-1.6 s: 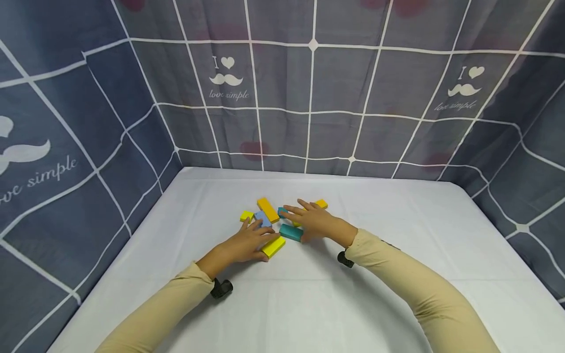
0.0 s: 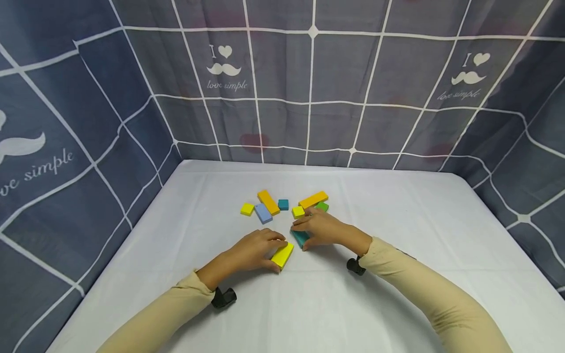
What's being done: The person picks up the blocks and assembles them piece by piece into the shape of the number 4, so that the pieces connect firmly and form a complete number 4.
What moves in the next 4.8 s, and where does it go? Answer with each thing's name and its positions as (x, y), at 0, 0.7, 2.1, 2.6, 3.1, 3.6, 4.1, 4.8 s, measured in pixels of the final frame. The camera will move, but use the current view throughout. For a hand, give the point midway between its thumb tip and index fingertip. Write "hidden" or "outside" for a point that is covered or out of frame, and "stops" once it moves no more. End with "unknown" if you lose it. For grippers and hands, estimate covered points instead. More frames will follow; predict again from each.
yellow rectangular block: (282, 255) (295, 286) (301, 282) (301, 278) (301, 278) (300, 287) (301, 290) (300, 294)
teal rectangular block: (300, 237) (308, 246) (303, 252) (301, 252) (299, 252) (299, 261) (300, 263) (299, 265)
left hand: (281, 261) (295, 294) (299, 289) (298, 285) (298, 285) (299, 294) stops
right hand: (295, 242) (300, 249) (298, 251) (296, 254) (294, 254) (297, 259) stops

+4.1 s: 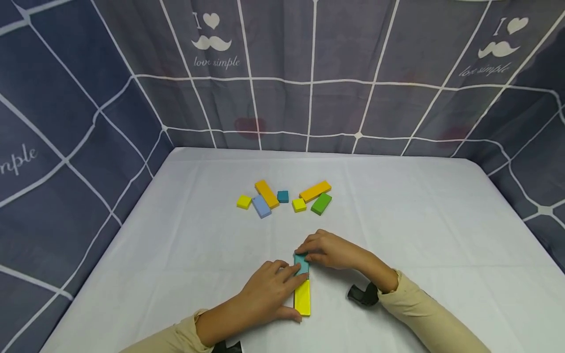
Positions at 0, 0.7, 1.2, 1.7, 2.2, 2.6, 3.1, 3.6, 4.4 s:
small yellow square block: (298, 205) (298, 205) (298, 205) (298, 205) (298, 205) (298, 205) (298, 205) (298, 205) (297, 217)
right hand: (299, 260) (297, 261) (299, 260) (298, 259) (297, 259) (297, 259) (295, 243) (289, 220) (295, 235)

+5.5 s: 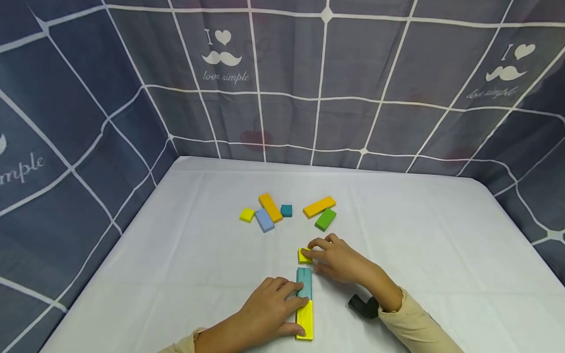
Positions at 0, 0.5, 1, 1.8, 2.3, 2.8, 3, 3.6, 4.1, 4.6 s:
right hand: (307, 264) (306, 268) (305, 271) (305, 268) (307, 268) (308, 268) (307, 268) (307, 268) (308, 265) (314, 241)

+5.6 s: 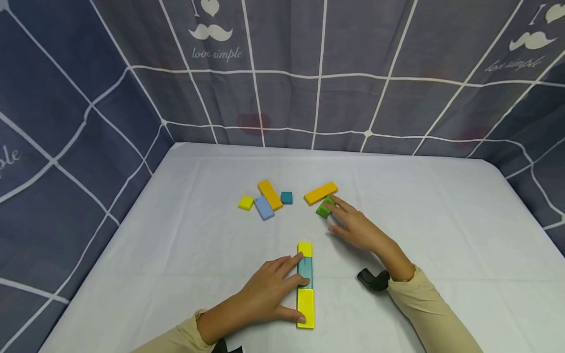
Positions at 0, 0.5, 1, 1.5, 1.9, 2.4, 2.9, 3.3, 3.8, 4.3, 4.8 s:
green rectangular block: (326, 207) (330, 208) (332, 216) (332, 227) (328, 238) (327, 247) stops
right hand: (326, 217) (325, 228) (329, 223) (332, 229) (329, 240) (327, 250) (324, 253) stops

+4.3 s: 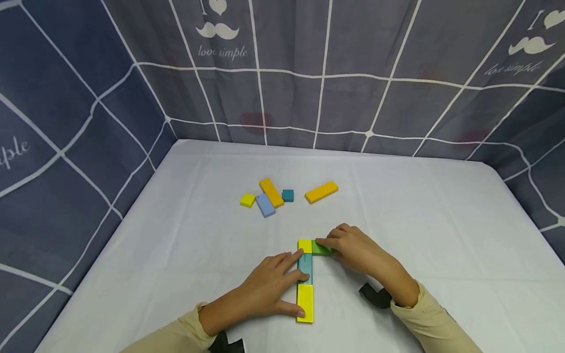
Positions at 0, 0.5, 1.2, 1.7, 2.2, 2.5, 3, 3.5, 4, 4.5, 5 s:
long orange block: (321, 191) (321, 191) (321, 191) (321, 191) (321, 191) (321, 193) (319, 191) (317, 198) (306, 216) (304, 219) (303, 220)
right hand: (325, 252) (324, 251) (323, 252) (321, 253) (327, 205) (322, 186) (314, 197) (311, 206) (300, 223) (298, 225) (297, 226)

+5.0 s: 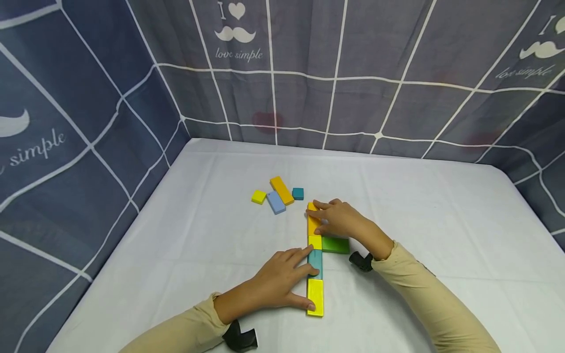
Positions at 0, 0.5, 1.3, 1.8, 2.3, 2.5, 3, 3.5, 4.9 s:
left hand: (317, 294) (317, 294) (316, 294) (316, 294) (316, 294) (317, 294) (317, 293) (316, 294) (300, 268)
right hand: (308, 225) (309, 224) (308, 225) (310, 228) (314, 241) (316, 246) (314, 250) unknown

